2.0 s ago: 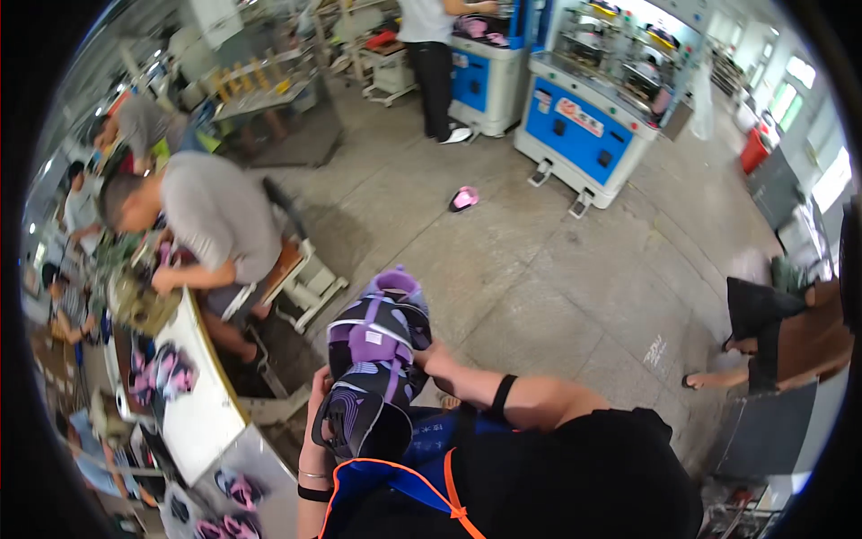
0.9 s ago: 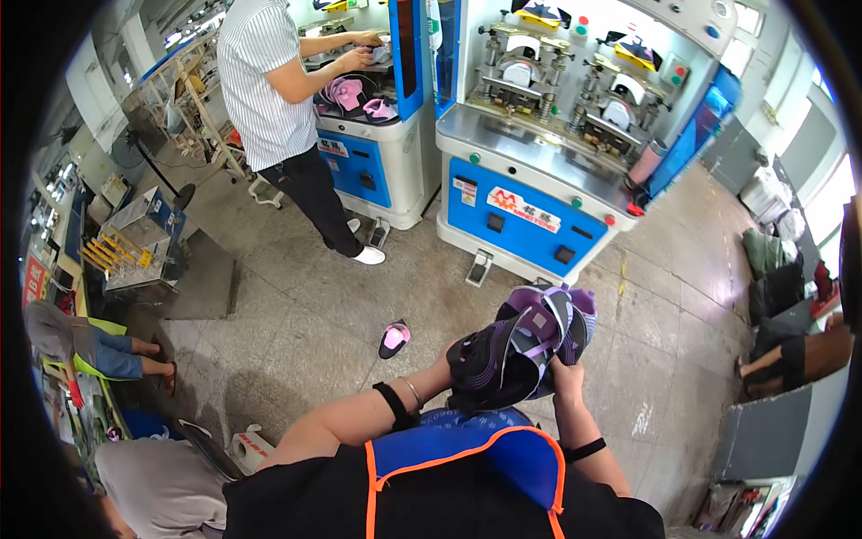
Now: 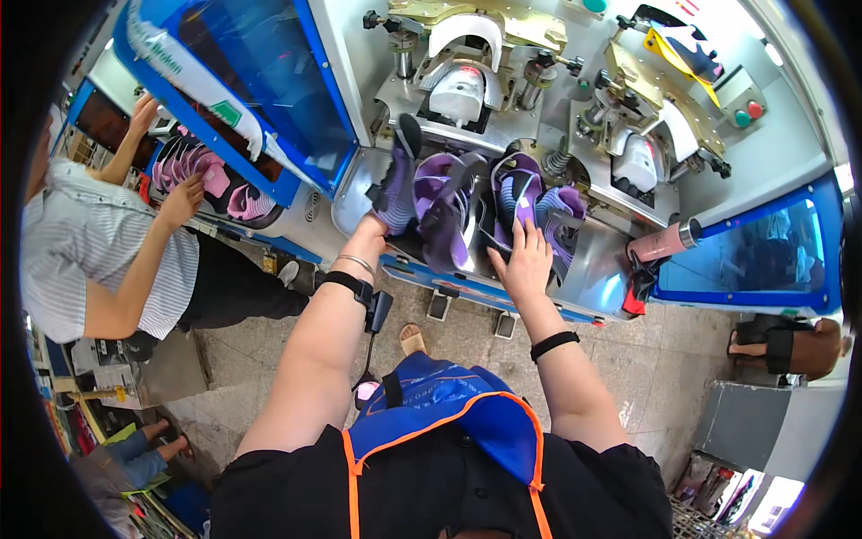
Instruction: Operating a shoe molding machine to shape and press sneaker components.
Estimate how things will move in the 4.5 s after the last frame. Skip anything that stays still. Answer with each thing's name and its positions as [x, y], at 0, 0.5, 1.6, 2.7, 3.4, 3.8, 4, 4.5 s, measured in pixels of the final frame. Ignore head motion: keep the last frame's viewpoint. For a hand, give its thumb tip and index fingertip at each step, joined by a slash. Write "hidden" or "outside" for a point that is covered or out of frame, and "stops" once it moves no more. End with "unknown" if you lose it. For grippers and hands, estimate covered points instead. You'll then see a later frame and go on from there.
white, navy and pink shoe upper: [365, 392] [365, 392] [365, 392] [367, 390] [298, 452] [276, 501] [281, 532] outside
black and purple shoe upper: [451, 216] [425, 245] [402, 196] hidden [405, 193] stops
left hand: [419, 194]/[430, 193] [428, 208]/[436, 202] [405, 296]/[389, 288] [426, 491]/[412, 488] [358, 470]/[351, 456] [312, 510]/[291, 506] outside/[295, 538] outside
right hand: [494, 251]/[519, 219] [454, 293]/[448, 262] [401, 232]/[383, 195] [383, 369]/[377, 365] [324, 418]/[321, 433] [291, 459]/[296, 471] [281, 512]/[281, 509] outside

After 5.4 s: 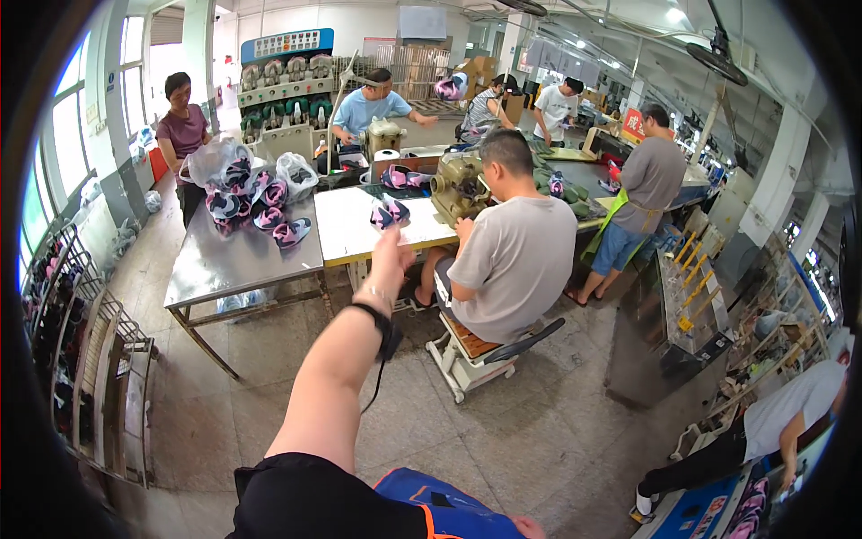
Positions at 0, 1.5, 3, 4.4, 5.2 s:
right hand: [528, 501]/[522, 502] outside unknown

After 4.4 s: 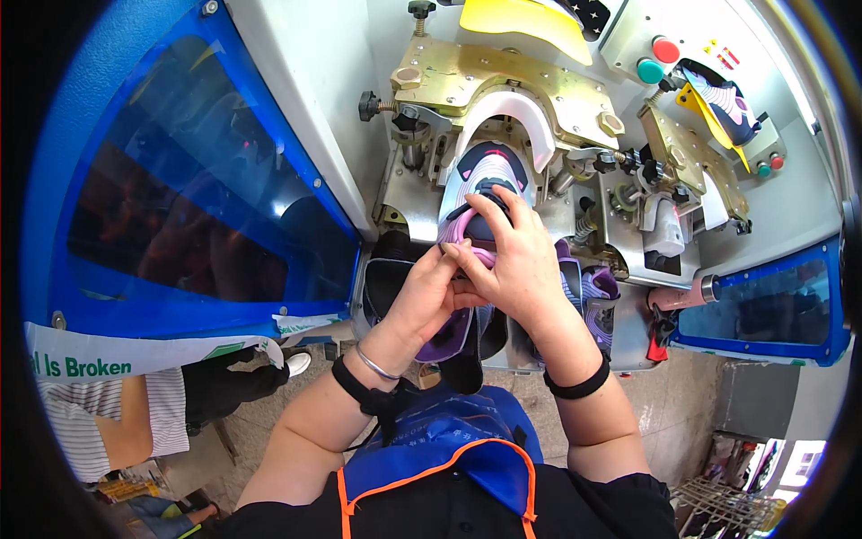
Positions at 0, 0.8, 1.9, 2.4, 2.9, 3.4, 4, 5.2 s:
white, navy and pink shoe upper: [721, 104] [721, 104] [708, 99] [676, 261] [667, 246] stops
left hand: [454, 241]/[474, 245] [455, 245]/[471, 249] [411, 268]/[427, 283] [588, 335]/[586, 334] [663, 272]/[656, 275] [663, 266]/[661, 273] [663, 265]/[660, 277] [639, 285]/[635, 292]
right hand: [453, 251]/[475, 198] [455, 252]/[475, 203] [731, 110]/[746, 103] [659, 310]/[675, 306] [681, 281]/[698, 257] [670, 258]/[675, 236] [668, 259]/[673, 238] [655, 276]/[664, 258]

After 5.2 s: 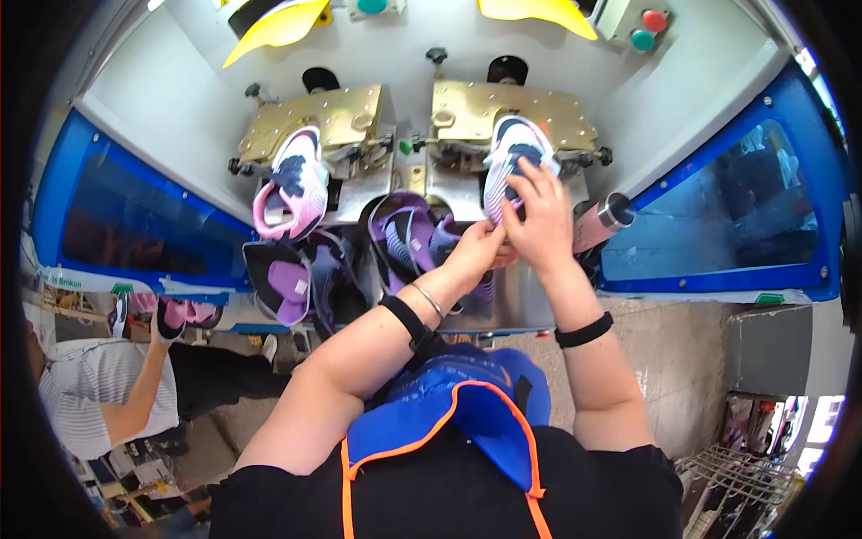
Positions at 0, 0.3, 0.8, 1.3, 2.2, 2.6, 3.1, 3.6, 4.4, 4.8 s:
black and purple shoe upper: [451, 245] [467, 267] [528, 322] [459, 197] [541, 6] outside stops
black and purple shoe upper: [401, 240] [401, 240] [401, 240] [401, 240] [401, 240] [401, 240] [401, 240] [385, 264] [241, 86] [278, 1]
left hand: [505, 223]/[513, 234] [427, 264]/[432, 275] [417, 254]/[434, 261] [404, 231]/[449, 228] [269, 254]/[285, 254] [252, 297]/[264, 298] [290, 291]/[303, 294] [324, 287]/[368, 291] [237, 294]/[205, 247] [228, 326]/[224, 304]
right hand: [507, 207]/[513, 183] [474, 312]/[484, 275] [552, 344]/[539, 308] [556, 296]/[606, 273] [557, 21]/[581, 16] [595, 15]/[636, 19] [465, 172]/[473, 166] [401, 304]/[386, 294] [288, 157]/[273, 137] [283, 6]/outside

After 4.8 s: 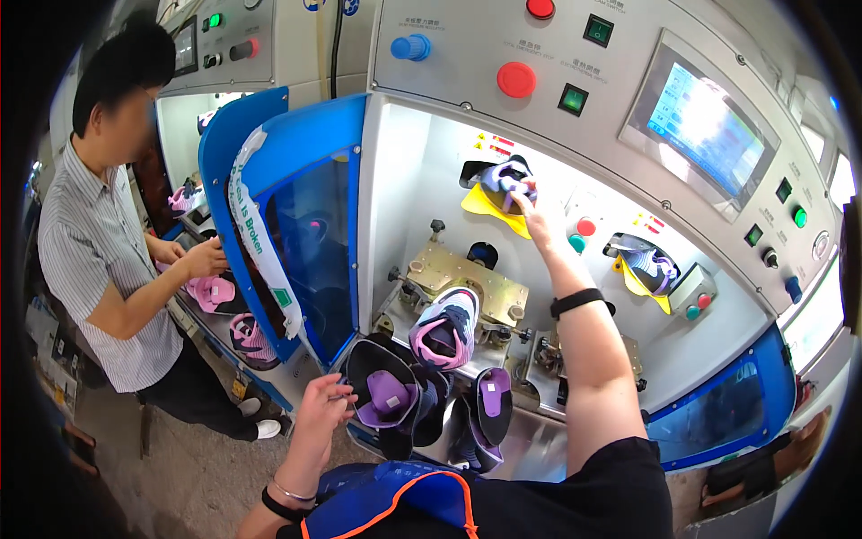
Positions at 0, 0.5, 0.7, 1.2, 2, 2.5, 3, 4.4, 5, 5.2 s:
black and purple shoe upper: [485, 415] [485, 415] [485, 415] [486, 415] [489, 416] [486, 414] [493, 438] [511, 432] [489, 424] [494, 425]
left hand: [342, 400]/[337, 378] [381, 387]/[392, 382] [441, 383]/[449, 388] [495, 447]/[517, 439] [446, 443]/[472, 424] [438, 446]/[441, 432] [460, 460]/[454, 441] [465, 465]/[486, 445] [464, 473]/[476, 463] [462, 459]/[460, 450]
right hand: [513, 193]/[525, 184] [531, 269]/[551, 239] [504, 330]/[505, 319] [559, 529]/[559, 526] [512, 512]/[511, 504] [477, 425]/[490, 401] [534, 457]/[534, 447] [492, 475]/[503, 462] [478, 465]/[486, 451] [505, 457]/[516, 440]

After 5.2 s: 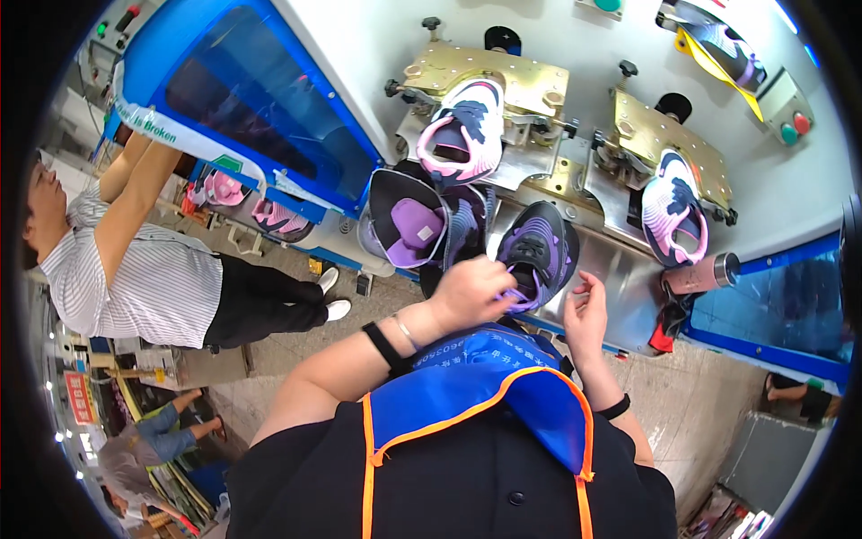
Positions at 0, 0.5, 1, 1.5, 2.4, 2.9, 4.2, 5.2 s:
white, navy and pink shoe upper: [463, 131] [463, 131] [463, 131] [463, 131] [471, 128] [592, 285] [404, 215] [372, 215]
black and purple shoe upper: [465, 222] [460, 234] [506, 252] [586, 275] [599, 277] [599, 277] [599, 277] hidden
black and purple shoe upper: [409, 221] [408, 228] [395, 243] [446, 233] [419, 222] [447, 225] stops
left hand: [511, 300]/[507, 289] [447, 274]/[440, 256] [407, 278]/[404, 256] [441, 265]/[444, 245] [461, 252]/[446, 240] [509, 297]/[509, 280] [457, 271]/[446, 248] [409, 249]/[412, 245]
right hand: [569, 295]/[583, 274] [470, 196]/[485, 199] [518, 292]/[523, 272] [597, 332]/[592, 323] [454, 211]/[456, 181] [565, 352]/[589, 347] [417, 268]/[432, 246] outside

